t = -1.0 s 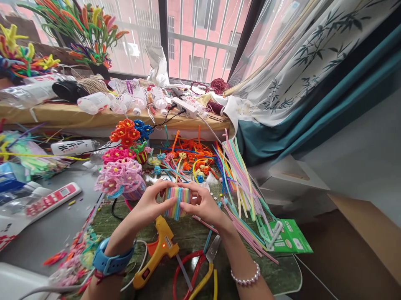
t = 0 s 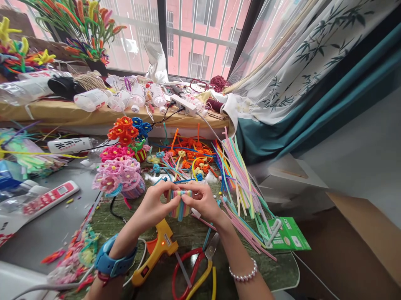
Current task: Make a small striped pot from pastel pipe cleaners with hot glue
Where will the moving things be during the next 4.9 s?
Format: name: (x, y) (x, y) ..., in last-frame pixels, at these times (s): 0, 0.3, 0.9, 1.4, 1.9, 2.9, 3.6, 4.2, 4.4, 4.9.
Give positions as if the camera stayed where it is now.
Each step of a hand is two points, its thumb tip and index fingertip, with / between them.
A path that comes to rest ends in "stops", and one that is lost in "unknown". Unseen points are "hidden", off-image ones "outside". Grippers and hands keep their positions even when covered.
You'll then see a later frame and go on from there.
pastel striped pipe cleaner pot: (179, 204) (180, 203) (179, 204) (180, 205) (181, 204) (182, 199) (182, 197) (183, 197) (184, 198) (188, 201)
left hand: (180, 195)/(179, 197) (178, 194)/(178, 195) (181, 194)/(178, 198) (181, 194)/(179, 198) (182, 197)/(181, 197) (182, 198)/(184, 183) (182, 199)/(184, 179) (180, 206)/(188, 181) (181, 209)/(191, 184) (181, 211)/(196, 187)
right hand: (179, 197)/(175, 188) (180, 198)/(175, 188) (181, 197)/(176, 190) (182, 200)/(177, 191) (182, 204)/(182, 194) (184, 208)/(183, 185) (182, 215)/(180, 180) (184, 214)/(182, 176) (186, 215)/(183, 175) (190, 217)/(184, 177)

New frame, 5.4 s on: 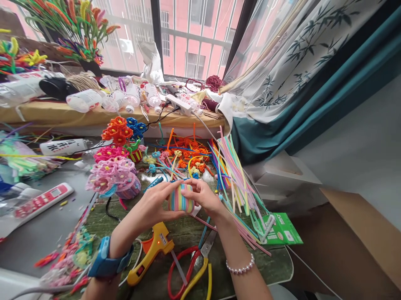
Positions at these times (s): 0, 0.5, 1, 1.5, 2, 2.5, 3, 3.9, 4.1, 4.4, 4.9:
pastel striped pipe cleaner pot: (182, 198) (182, 198) (181, 196) (181, 196) (181, 197) (179, 201) (182, 195) (183, 193) (182, 195) (179, 200) (173, 198)
left hand: (180, 212)/(185, 181) (174, 207)/(185, 180) (181, 194)/(184, 182) (179, 196)/(184, 185) (179, 194)/(183, 185) (178, 190)/(179, 193) (177, 203)/(187, 182) (178, 201)/(187, 177) (180, 195)/(184, 184) (178, 190)/(176, 193) (172, 185)/(170, 184)
right hand: (180, 191)/(180, 186) (183, 192)/(182, 190) (181, 202)/(183, 191) (178, 203)/(185, 193) (178, 200)/(185, 194) (178, 192)/(186, 196) (183, 187)/(188, 190) (182, 205)/(187, 189) (181, 211)/(183, 190) (177, 220)/(180, 194) (173, 217)/(172, 186)

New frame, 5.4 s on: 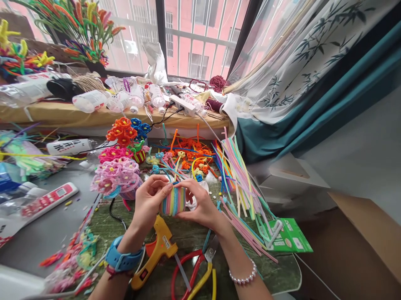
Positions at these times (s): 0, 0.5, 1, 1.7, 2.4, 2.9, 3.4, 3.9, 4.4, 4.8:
pastel striped pipe cleaner pot: (174, 201) (175, 203) (173, 201) (176, 204) (177, 205) (178, 205) (177, 202) (177, 196) (182, 191) (186, 191)
left hand: (174, 186)/(167, 183) (178, 188)/(173, 186) (174, 186)/(167, 184) (174, 188)/(175, 186) (175, 192)/(179, 191) (176, 192)/(180, 191) (174, 188)/(178, 187) (170, 182)/(170, 180) (182, 194)/(180, 178) (186, 200)/(184, 176)
right hand: (173, 217)/(174, 189) (177, 196)/(180, 193) (169, 219)/(174, 190) (179, 197)/(182, 199) (182, 196)/(184, 204) (184, 196)/(186, 201) (182, 196)/(179, 195) (174, 216)/(174, 183) (178, 204)/(181, 175) (181, 206)/(183, 174)

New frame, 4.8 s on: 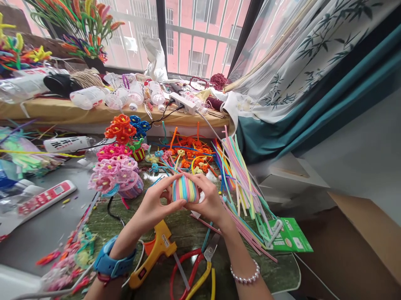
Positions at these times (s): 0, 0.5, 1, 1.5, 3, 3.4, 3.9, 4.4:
pastel striped pipe cleaner pot: (185, 190) (184, 191) (187, 189) (185, 192) (183, 189) (182, 189) (181, 196) (180, 197)
left hand: (185, 199)/(184, 175) (187, 197)/(184, 174) (186, 196)/(186, 173) (185, 196)/(187, 175) (179, 197)/(185, 176) (180, 198)/(184, 176) (180, 206)/(184, 180) (173, 205)/(181, 186)
right hand: (180, 205)/(182, 173) (182, 207)/(182, 172) (186, 196)/(184, 173) (185, 199)/(182, 175) (183, 197)/(182, 176) (182, 203)/(184, 174) (185, 209)/(180, 179) (180, 217)/(182, 177)

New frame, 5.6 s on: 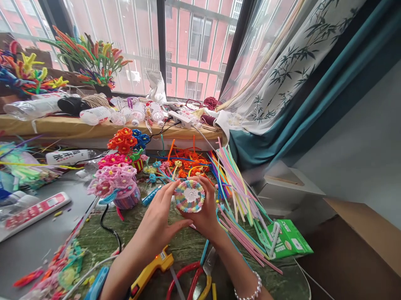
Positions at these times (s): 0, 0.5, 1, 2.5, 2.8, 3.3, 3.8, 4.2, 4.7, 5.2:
pastel striped pipe cleaner pot: (189, 197) (184, 203) (206, 196) (173, 194) (177, 197) (180, 198) (173, 203) (169, 209) stops
left hand: (189, 217)/(184, 183) (186, 210)/(181, 187) (181, 206)/(173, 185) (165, 198)/(168, 183) (178, 211)/(171, 186) (180, 211)/(174, 186) (153, 197)/(156, 187) (158, 198)/(162, 191) stops
right hand: (178, 209)/(197, 179) (176, 209)/(185, 184) (182, 201)/(199, 178) (180, 203)/(180, 181) (176, 217)/(178, 183) (174, 217)/(180, 184) (165, 219)/(174, 192) (163, 225)/(168, 203) (161, 225)/(171, 192) (161, 218)/(166, 196)

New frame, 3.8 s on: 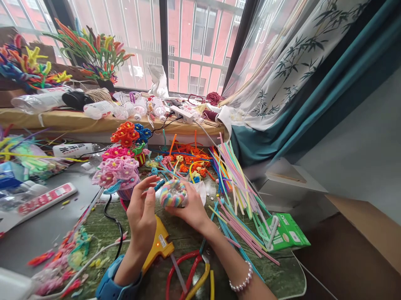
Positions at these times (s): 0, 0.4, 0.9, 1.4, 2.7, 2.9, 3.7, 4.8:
left hand: (154, 188)/(157, 179) (159, 189)/(163, 183) (160, 189)/(163, 184) (158, 192)/(162, 184) (162, 200)/(168, 189) (161, 197)/(166, 187) (150, 202)/(157, 210) unknown
right hand: (165, 210)/(174, 185) (164, 216)/(169, 195) (162, 216)/(172, 185) (162, 209)/(167, 188) (165, 206)/(169, 187) (166, 205)/(169, 181) (257, 241)/(253, 250) (249, 235)/(244, 229)

